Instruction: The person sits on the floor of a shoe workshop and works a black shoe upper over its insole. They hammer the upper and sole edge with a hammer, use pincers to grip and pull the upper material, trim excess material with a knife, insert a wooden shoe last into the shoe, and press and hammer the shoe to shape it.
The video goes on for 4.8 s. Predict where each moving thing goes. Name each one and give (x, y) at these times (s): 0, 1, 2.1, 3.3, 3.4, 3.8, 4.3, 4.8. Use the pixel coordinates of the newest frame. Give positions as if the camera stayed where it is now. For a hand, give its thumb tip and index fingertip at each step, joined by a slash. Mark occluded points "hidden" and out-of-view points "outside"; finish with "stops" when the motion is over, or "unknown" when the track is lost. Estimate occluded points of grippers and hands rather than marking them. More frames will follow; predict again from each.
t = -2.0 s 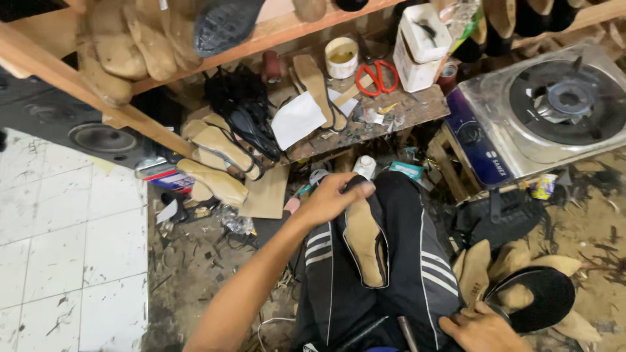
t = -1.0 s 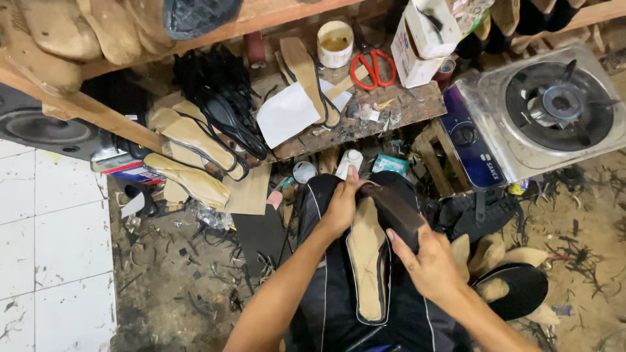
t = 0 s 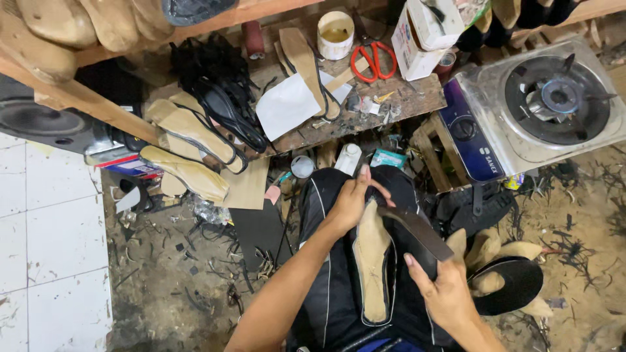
black shoe on wooden last: (374, 259) (377, 271) outside (308, 291) (331, 312) outside (421, 322) outside
black-handled hammer with curved metal head: (419, 240) (415, 233) outside hidden hidden hidden hidden outside
left hand: (364, 168)/(388, 199) (369, 174)/(388, 200) outside/(401, 313) (289, 274)/(281, 234) (310, 295)/(304, 244) outside/(422, 261) outside/(398, 296) outside/(427, 317)
right hand: (418, 264)/(425, 251) (411, 255)/(419, 243) outside outside outside outside outside outside/(438, 292)

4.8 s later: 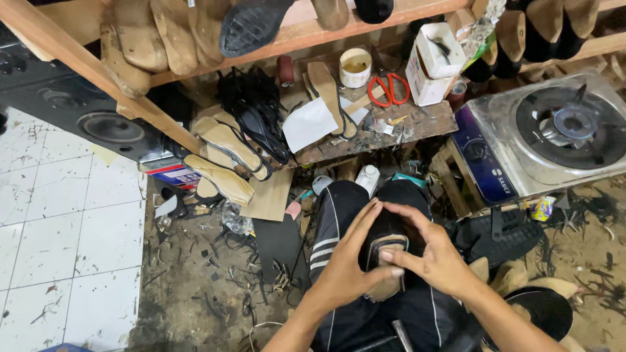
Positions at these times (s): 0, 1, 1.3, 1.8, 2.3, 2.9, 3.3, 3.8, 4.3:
black shoe on wooden last: (384, 250) (366, 242) (373, 263) (365, 257) (368, 277) (372, 280) (359, 264) (336, 248) (353, 212)
dark metal pincers: (372, 344) (372, 344) (372, 344) (372, 344) (372, 344) (372, 344) (372, 344) (372, 344) outside
left hand: (394, 274)/(378, 206) (373, 234)/(363, 192) (375, 263)/(365, 213) (368, 283)/(345, 217) (363, 299)/(361, 256) (378, 260)/(376, 224) (362, 243)/(359, 212) (327, 224)/(317, 191) (332, 243)/(316, 216)
right hand: (387, 253)/(391, 201) (374, 251)/(383, 208) (403, 267)/(392, 235) (390, 291)/(389, 239) (394, 296)/(397, 260) (378, 231)/(364, 220) (360, 222)/(352, 218) (367, 259)/(375, 260) outside

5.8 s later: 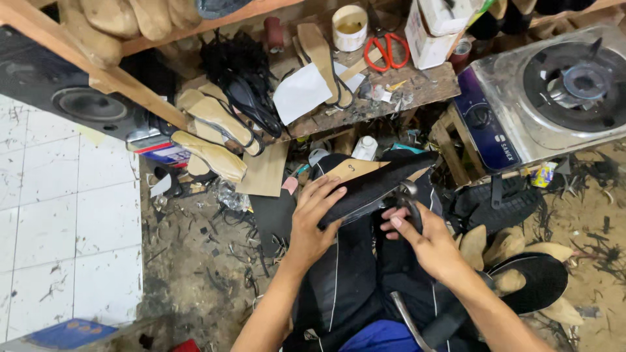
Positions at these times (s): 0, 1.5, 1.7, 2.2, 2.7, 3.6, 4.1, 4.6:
black shoe on wooden last: (374, 186) (380, 187) (386, 182) (396, 167) (402, 170) (391, 173) (380, 167) (356, 153)
black-handled hammer with curved metal head: (445, 323) (445, 323) (445, 323) (445, 323) (445, 323) (536, 232) (434, 185) (418, 171)
dark metal pincers: (408, 207) (384, 210) (394, 199) (396, 197) (383, 238) (394, 312) stops
left hand: (342, 221)/(344, 187) (360, 210)/(365, 173) (370, 206)/(375, 165) (387, 184)/(392, 154) (395, 176)/(402, 148) (381, 190)/(389, 153) (375, 179)/(379, 147) (328, 172)/(318, 140)
right hand: (393, 220)/(393, 222) (410, 236)/(410, 224) (417, 236)/(416, 220) (423, 217)/(424, 204) (398, 265)/(402, 258) (499, 251)/(507, 232) (417, 193)/(421, 182) (392, 186)/(397, 179)

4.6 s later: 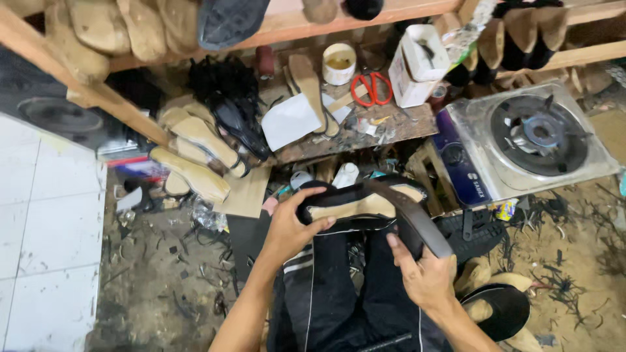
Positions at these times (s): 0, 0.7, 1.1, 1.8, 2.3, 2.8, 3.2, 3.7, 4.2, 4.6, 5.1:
black shoe on wooden last: (360, 205) (345, 204) (321, 224) (377, 232) (364, 234) (362, 231) (356, 238) (361, 239) (366, 226) (357, 265) (338, 265)
black-handled hammer with curved metal head: (416, 225) (372, 251) outside outside stops
dark metal pincers: (386, 344) (386, 344) (386, 344) (375, 294) (370, 268) (367, 256) (360, 259) (379, 272) (383, 240) (363, 308) (341, 289)
left hand: (333, 222)/(324, 190) (317, 223)/(306, 194) (316, 243)/(290, 188) (359, 234)/(361, 218) (347, 257)/(352, 234) (341, 252)/(349, 228) (352, 250)/(348, 221) (353, 257)/(356, 219) (365, 249)/(363, 209) (335, 306)/(336, 261) (314, 310)/(319, 271)
right hand: (393, 238)/(397, 231) (343, 249)/(350, 235) (429, 343)/(435, 339) (390, 312)/(375, 303) (368, 298)/(369, 287) (360, 278)/(374, 275) (359, 291)/(372, 288) (372, 296)/(387, 287) (389, 268)/(400, 260) (366, 327)/(356, 325) (328, 330)/(337, 320)

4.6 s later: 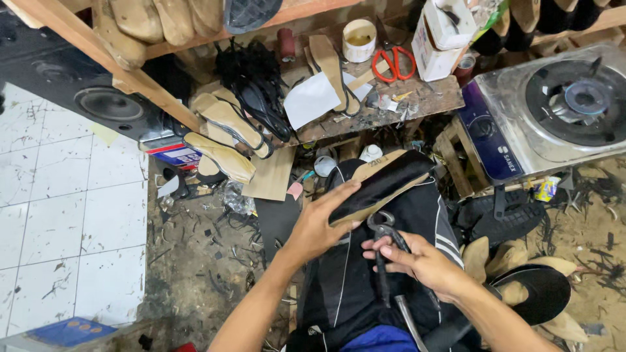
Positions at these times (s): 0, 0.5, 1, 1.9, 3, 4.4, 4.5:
black shoe on wooden last: (377, 188) (359, 187) (347, 192) (369, 185) (363, 197) (362, 180) (362, 179)
black-handled hammer with curved metal head: (445, 334) (445, 334) (445, 334) (445, 334) (458, 349) (432, 196) (427, 183)
dark metal pincers: (386, 246) (361, 228) (344, 233) (363, 230) (352, 309) stops
left hand: (357, 225)/(357, 183) (339, 228)/(342, 192) (321, 230)/(329, 193) (349, 211)/(348, 180) (340, 234)/(336, 192) (339, 210)/(339, 182) (339, 208)/(339, 181)
right hand: (387, 246)/(378, 247) (352, 246)/(360, 239) (350, 251)/(355, 242) (369, 245)/(379, 238) (489, 351)/(457, 326) (412, 210)/(417, 199) (419, 206)/(421, 196)

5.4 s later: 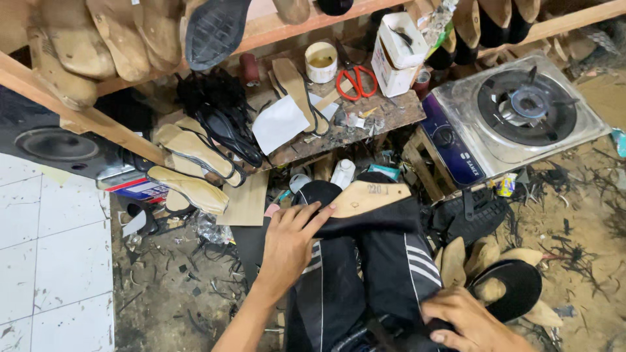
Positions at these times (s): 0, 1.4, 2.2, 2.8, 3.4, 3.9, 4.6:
black shoe on wooden last: (360, 208) (559, 110) (520, 98) (389, 231) (356, 262) (335, 237) (371, 247)
black-handled hammer with curved metal head: (435, 332) (458, 253) stops
dark metal pincers: (357, 337) (357, 337) (357, 337) (357, 337) (357, 337) (345, 348) (400, 278)
left hand: (312, 237)/(328, 206) (341, 194)/(350, 183) (338, 192)/(349, 184) (383, 247)/(368, 188) (310, 287)/(342, 218) (291, 171)/(314, 186) (359, 196)/(376, 215)
right hand: (428, 339)/(431, 322) (584, 89)/(539, 94) (532, 86)/(501, 99) (407, 272)/(400, 206) (375, 284)/(375, 246) (369, 348)/(359, 317) (411, 297)/(388, 288)

